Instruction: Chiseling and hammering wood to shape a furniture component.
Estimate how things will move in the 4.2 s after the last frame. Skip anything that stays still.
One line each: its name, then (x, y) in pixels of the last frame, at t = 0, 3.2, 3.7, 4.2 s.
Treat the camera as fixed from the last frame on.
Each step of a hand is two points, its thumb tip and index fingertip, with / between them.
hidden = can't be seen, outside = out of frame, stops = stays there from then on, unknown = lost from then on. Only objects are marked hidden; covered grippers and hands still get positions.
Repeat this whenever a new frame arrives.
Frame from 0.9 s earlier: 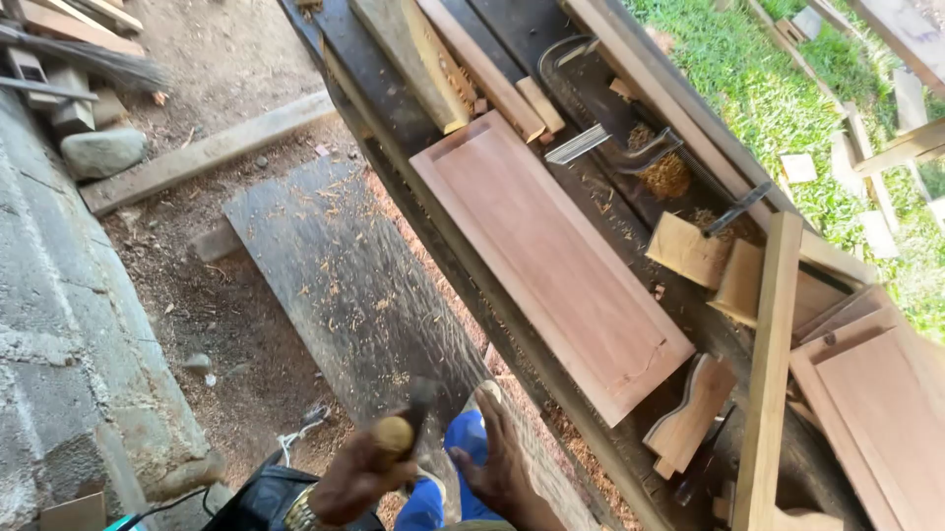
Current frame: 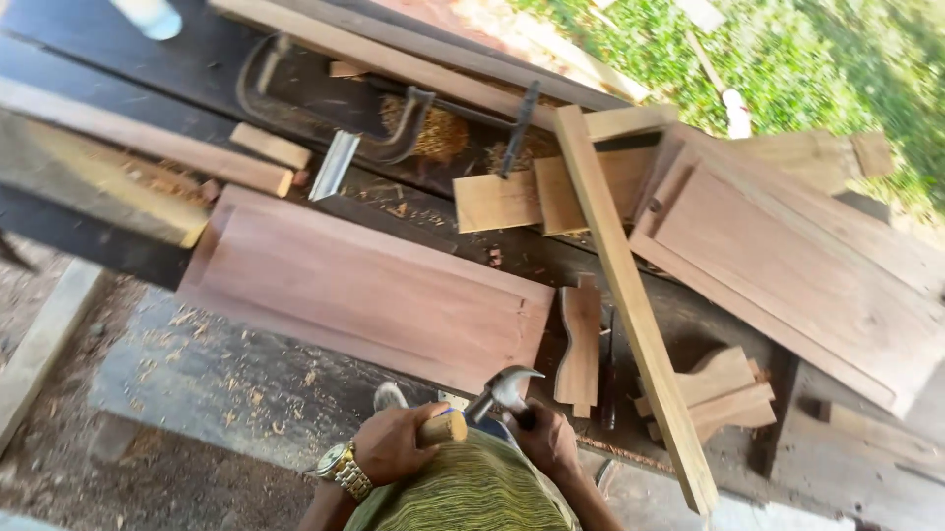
claw hammer: (514, 401) hidden (499, 330) (488, 313)
wide chisel with pale wooden handle: (437, 429) hidden (407, 316) (382, 293)
left hand: (441, 450)/(451, 404) (414, 263)/(412, 229) (396, 301)/(398, 264) (378, 297)/(388, 262)

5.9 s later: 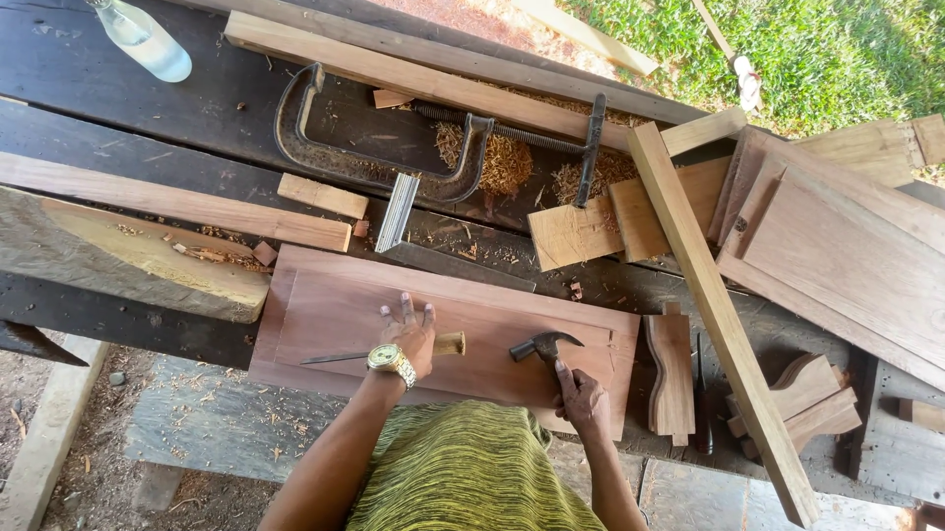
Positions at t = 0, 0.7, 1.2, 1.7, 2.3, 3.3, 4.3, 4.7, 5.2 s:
claw hammer: (555, 361) (557, 359) (556, 360) (559, 362) (627, 429) (689, 457) (680, 449) stops
wide chisel with pale wooden handle: (428, 345) (429, 348) (431, 348) (428, 343) (489, 327) (648, 304) (651, 312) stops
left hand: (422, 356)/(429, 302) (427, 365)/(430, 324) (428, 365)/(429, 324) (424, 356)/(427, 329) (509, 345)/(504, 327) (674, 336)/(656, 320) (674, 339)/(656, 330) stops
right hand: (558, 363)/(557, 387) (561, 362)/(561, 387) (542, 382)/(561, 388) (547, 387)/(560, 398) (601, 447)/(611, 453) (664, 466)/(665, 468) (654, 464)/(659, 464) stops

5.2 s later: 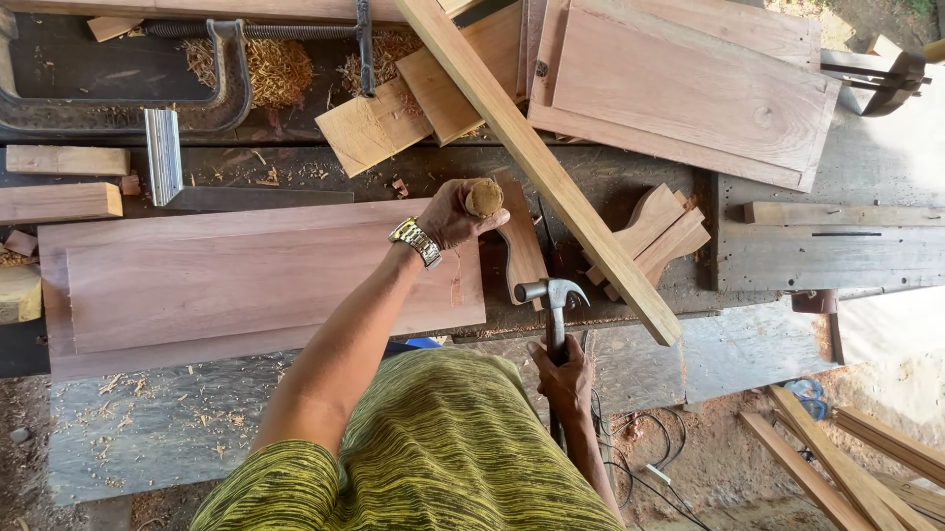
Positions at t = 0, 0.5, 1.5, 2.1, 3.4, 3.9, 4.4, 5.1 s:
claw hammer: (557, 323) (562, 300) (508, 215) (503, 222) (553, 236) (555, 245) (574, 248) (581, 249)
wide chisel with pale wooden handle: (480, 201) (469, 196) (458, 215) (456, 222) (469, 202) (479, 206) (500, 204) (506, 204)
left hand: (508, 219)/(490, 216) (495, 217)/(480, 208) (494, 224)/(485, 214) (492, 226)/(482, 215) (487, 224)/(488, 211) (489, 225)/(493, 214) (511, 225)/(518, 210) (513, 225)/(526, 210)
right hand: (530, 345)/(542, 344) (538, 325)/(552, 326) (524, 253)/(535, 232) (523, 257)/(535, 230) (552, 270)/(565, 262) (549, 275)/(565, 266) (564, 276)/(578, 267) (568, 274)/(583, 271)

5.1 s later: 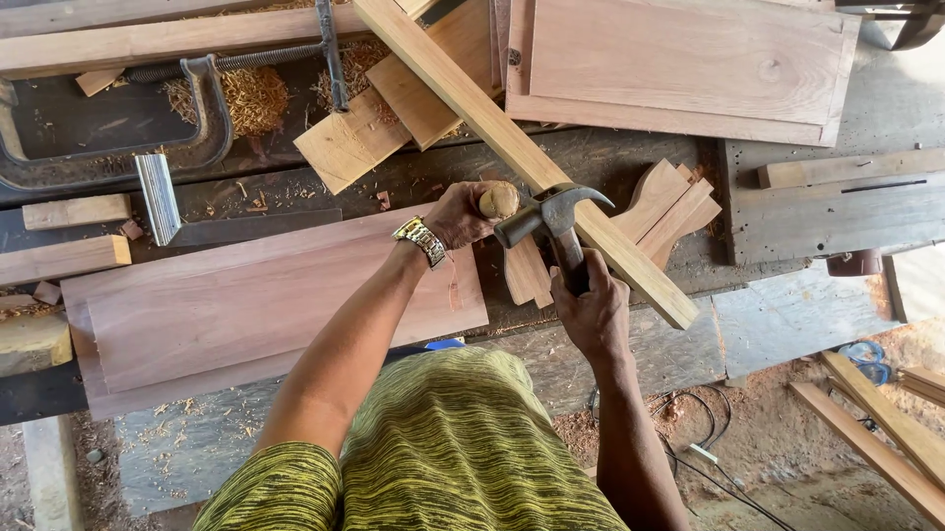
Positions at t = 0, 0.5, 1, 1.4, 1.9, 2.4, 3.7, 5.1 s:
claw hammer: (565, 242) (569, 237) (571, 232) (550, 224) (549, 224) (554, 226) (582, 292) (593, 296)
wide chisel with pale wooden handle: (493, 202) (497, 203) (499, 203) (492, 211) (493, 209) (496, 211) (395, 275) (418, 221)
left hand: (504, 223)/(514, 206) (507, 226)/(514, 213) (506, 202)/(517, 198) (514, 190)/(520, 205) (520, 206)/(525, 210) (525, 226)/(531, 209) (417, 275)/(453, 233) (440, 233)/(439, 202)
right hand: (555, 270)/(571, 264) (558, 265)/(574, 256) (559, 263)/(573, 255) (544, 266)/(557, 259) (550, 259)/(557, 252) (567, 251)/(571, 244) (563, 318)/(570, 310) (579, 320)/(594, 325)

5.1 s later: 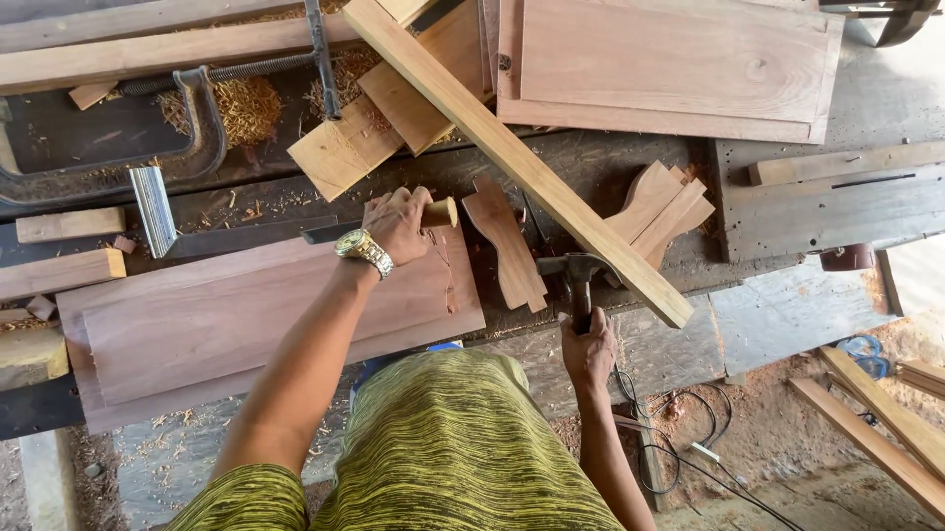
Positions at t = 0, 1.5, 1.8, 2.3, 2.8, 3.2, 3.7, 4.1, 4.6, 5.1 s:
claw hammer: (580, 295) (663, 294) (630, 267) (506, 209) (575, 216) (559, 215) (555, 210) (542, 205) (482, 212) (493, 206)
wide chisel with pale wooden handle: (402, 221) (400, 205) (385, 204) (378, 220) stops
narrow chisel with orange handle: (543, 240) (572, 273) (532, 263) (476, 246) (452, 222) (454, 216) (446, 213) (443, 211) (438, 223) (439, 223)
left hand: (425, 233)/(423, 202) (407, 208)/(413, 200) (400, 198)/(403, 186) (503, 246)/(505, 221) (490, 226)/(470, 229) (491, 219)/(467, 228) (483, 212)/(458, 223) (479, 210)/(458, 221) (478, 226)/(465, 219) (483, 225)/(476, 216)
right hand: (566, 319)/(582, 324) (614, 306)/(629, 295) (594, 287)/(604, 261) (502, 235)/(520, 217) (543, 251)/(559, 241) (532, 254)/(547, 238) (530, 250)/(544, 231) (521, 247)/(535, 226) (491, 247)/(507, 224) (503, 243)/(509, 221)

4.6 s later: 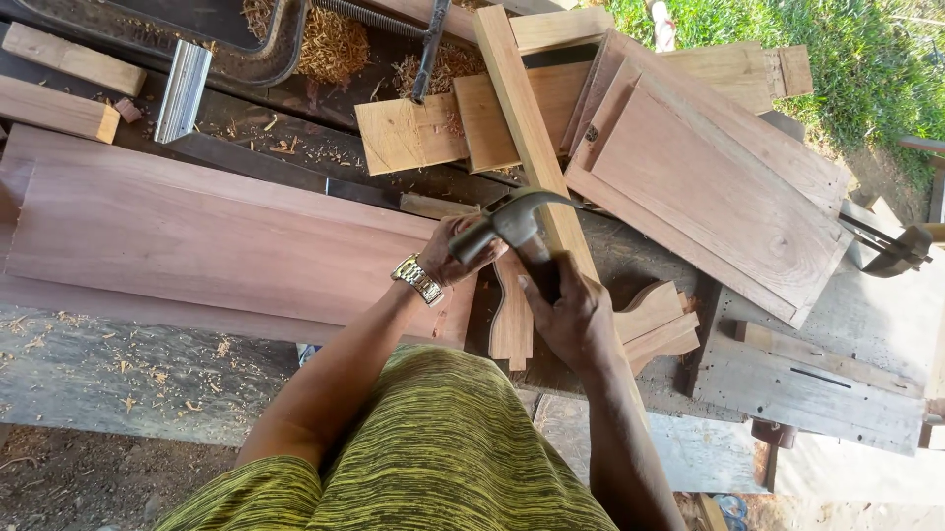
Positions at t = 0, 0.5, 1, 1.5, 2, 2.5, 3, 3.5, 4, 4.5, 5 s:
claw hammer: (529, 243) (541, 242) (529, 245) (542, 248) (545, 247) (545, 247) (537, 245) (537, 249) (524, 255) (579, 270) (530, 257)
right hand: (523, 280)/(547, 265) (534, 281)/(549, 263) (533, 290)/(553, 259) (546, 292)/(562, 269) (546, 291)/(563, 271) (547, 292)/(562, 270) (537, 288)/(557, 270) (538, 292)/(557, 268) (533, 295)/(548, 271) (550, 281)/(565, 270) (536, 297)/(552, 273)

